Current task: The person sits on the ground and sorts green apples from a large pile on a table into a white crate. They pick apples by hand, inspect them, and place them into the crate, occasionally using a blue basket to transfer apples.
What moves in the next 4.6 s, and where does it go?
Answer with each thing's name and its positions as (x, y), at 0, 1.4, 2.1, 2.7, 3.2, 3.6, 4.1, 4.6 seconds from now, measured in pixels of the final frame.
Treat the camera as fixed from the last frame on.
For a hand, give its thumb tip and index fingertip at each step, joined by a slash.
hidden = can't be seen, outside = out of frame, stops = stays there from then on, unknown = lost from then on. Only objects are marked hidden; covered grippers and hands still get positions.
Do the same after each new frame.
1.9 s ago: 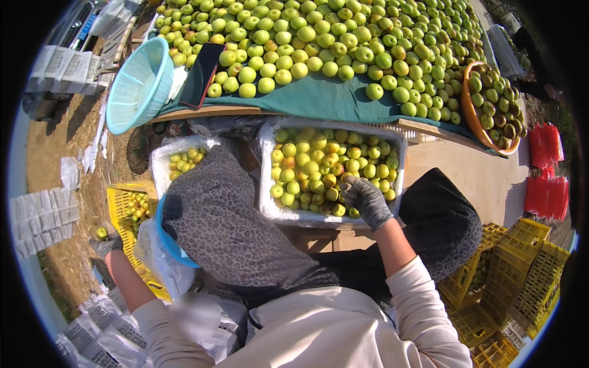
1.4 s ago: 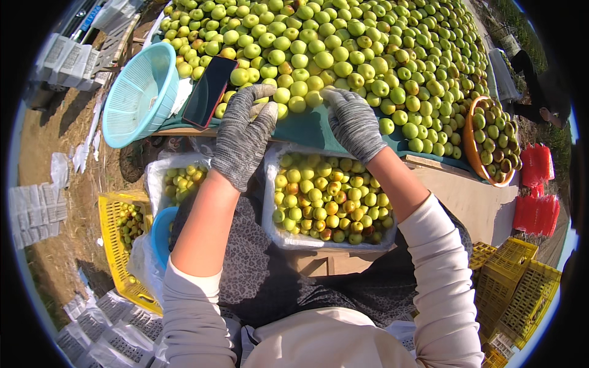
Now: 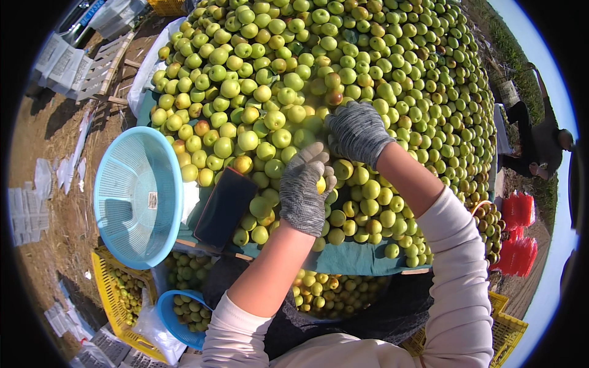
handful of three green apples: (319, 185) (324, 196) (314, 185) (318, 179) (318, 182) (311, 182) (316, 178) (292, 273)
pair of yellow-green apples: hidden hidden hidden hidden hidden hidden (359, 89) (322, 324)
left hand: (318, 163)/(316, 148) (320, 158)/(331, 155) (288, 155)/(324, 154) (284, 154)/(322, 141) (289, 158)/(326, 150) (282, 160)/(320, 150) (283, 146)/(318, 147) (254, 256)/(296, 254)
right hand: (336, 131)/(336, 122) (346, 105)/(343, 87) (348, 35)/(350, 27) (350, 18)/(355, 12) (339, 31)/(342, 27) (310, 28)/(306, 18) (351, 106)/(349, 82) (326, 305)/(309, 318)

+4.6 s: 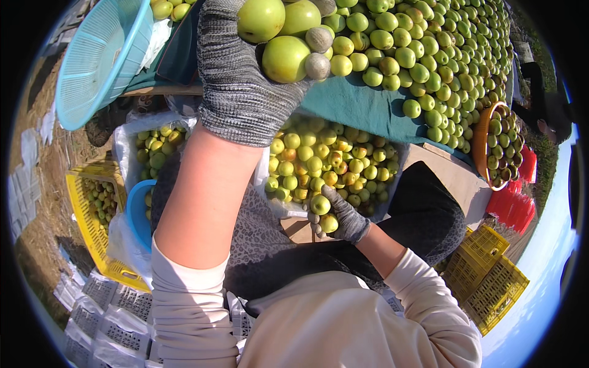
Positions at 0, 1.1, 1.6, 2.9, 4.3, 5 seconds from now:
handful of three green apples: (281, 35) (248, 99) (254, 102) (292, 191) hidden hidden
left hand: outside (200, 52)/(266, 52) (210, 56)/(273, 57) (310, 190)/(288, 182) (292, 194)/(286, 180) (284, 177)/(287, 163)
right hand: (329, 183)/(307, 204) (298, 130)/(295, 120) (303, 131)/(312, 123) (322, 202)/(320, 201) (305, 187)/(314, 171) (309, 196)/(314, 178)

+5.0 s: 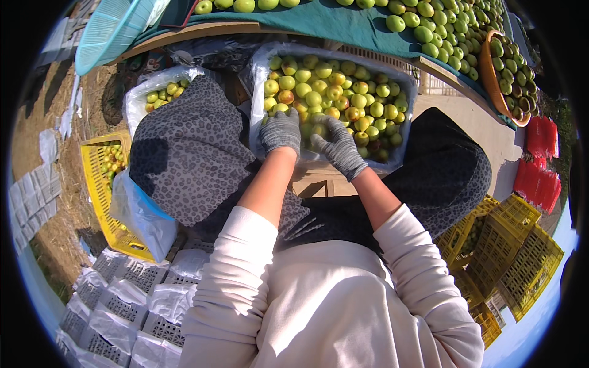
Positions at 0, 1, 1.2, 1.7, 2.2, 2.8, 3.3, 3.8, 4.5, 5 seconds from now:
left hand: (286, 124)/(290, 112) (283, 129)/(278, 115) (289, 121)/(284, 112) (276, 121)/(273, 105) (287, 125)/(280, 120) (280, 112)/(273, 115) (293, 130)/(284, 121) (300, 134)/(287, 127) (293, 139)/(288, 131) (290, 125)/(279, 109)
right hand: (311, 137)/(315, 118) (305, 130)/(303, 113) (310, 132)/(312, 112) (303, 130)/(304, 124) (301, 143)/(300, 134) (305, 135)/(303, 128) (323, 130)/(321, 113) (343, 115)/(339, 118) (332, 129)/(332, 130) (297, 117)/(304, 114)

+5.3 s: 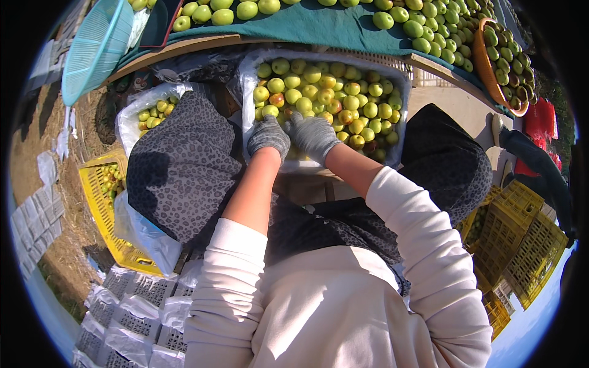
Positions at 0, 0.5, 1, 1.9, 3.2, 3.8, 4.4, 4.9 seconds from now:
left hand: (282, 132)/(268, 118) (314, 143)/(309, 123) (215, 62)/(218, 64) outside outside outside outside outside
right hand: (292, 130)/(292, 124) (321, 122)/(312, 125) (345, 99)/(313, 111) (352, 47)/(345, 53) (302, 118)/(301, 112) unknown

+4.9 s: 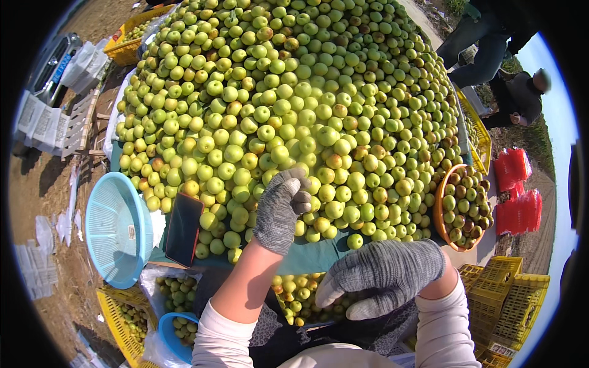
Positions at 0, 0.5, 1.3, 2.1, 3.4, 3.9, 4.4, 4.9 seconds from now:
large green apple: hidden hidden (277, 194) (257, 169) stops
yellow apple: hidden hidden hidden hidden (350, 75) (275, 187) (290, 207) (299, 211)
left hand: (294, 179)/(299, 169) (292, 183)/(297, 176) (274, 173)/(280, 177) (263, 176)/(251, 160) (278, 182)/(277, 168) (264, 174)/(273, 168) (284, 186)/(295, 180) (304, 179)/(304, 166)
right hand: (357, 314)/(331, 303) (347, 130)/(350, 114) (358, 86)/(362, 76) (359, 101)/(361, 95) (349, 95)/(351, 80) (302, 124)/(303, 116) (331, 85)/(335, 73) (337, 131)/(346, 104)

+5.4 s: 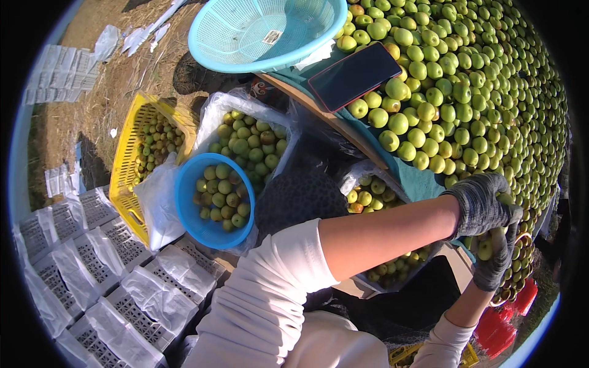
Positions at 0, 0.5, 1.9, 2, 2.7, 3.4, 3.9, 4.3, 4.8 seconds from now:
yellow apple: (503, 199) (280, 108) (372, 276) (371, 274) hidden hidden hidden hidden hidden
pair of green apples: (485, 247) (380, 295) (387, 272) (387, 273) (383, 274) hidden hidden hidden hidden
left hand: (515, 218)/(502, 210) (229, 66)/(272, 64) (369, 280)/(377, 266) (371, 278)/(377, 264) (374, 273)/(387, 259) (424, 204)/(435, 199) (424, 219)/(433, 218) (426, 218)/(434, 217) (428, 229)/(435, 227)
right hand: (502, 239)/(500, 206) (397, 279)/(380, 270) (395, 272)/(387, 259) (394, 273)/(388, 261) (387, 276)/(383, 262) (432, 242)/(435, 237) (442, 244)/(436, 242) (419, 236)/(429, 231) (412, 229)/(417, 224)

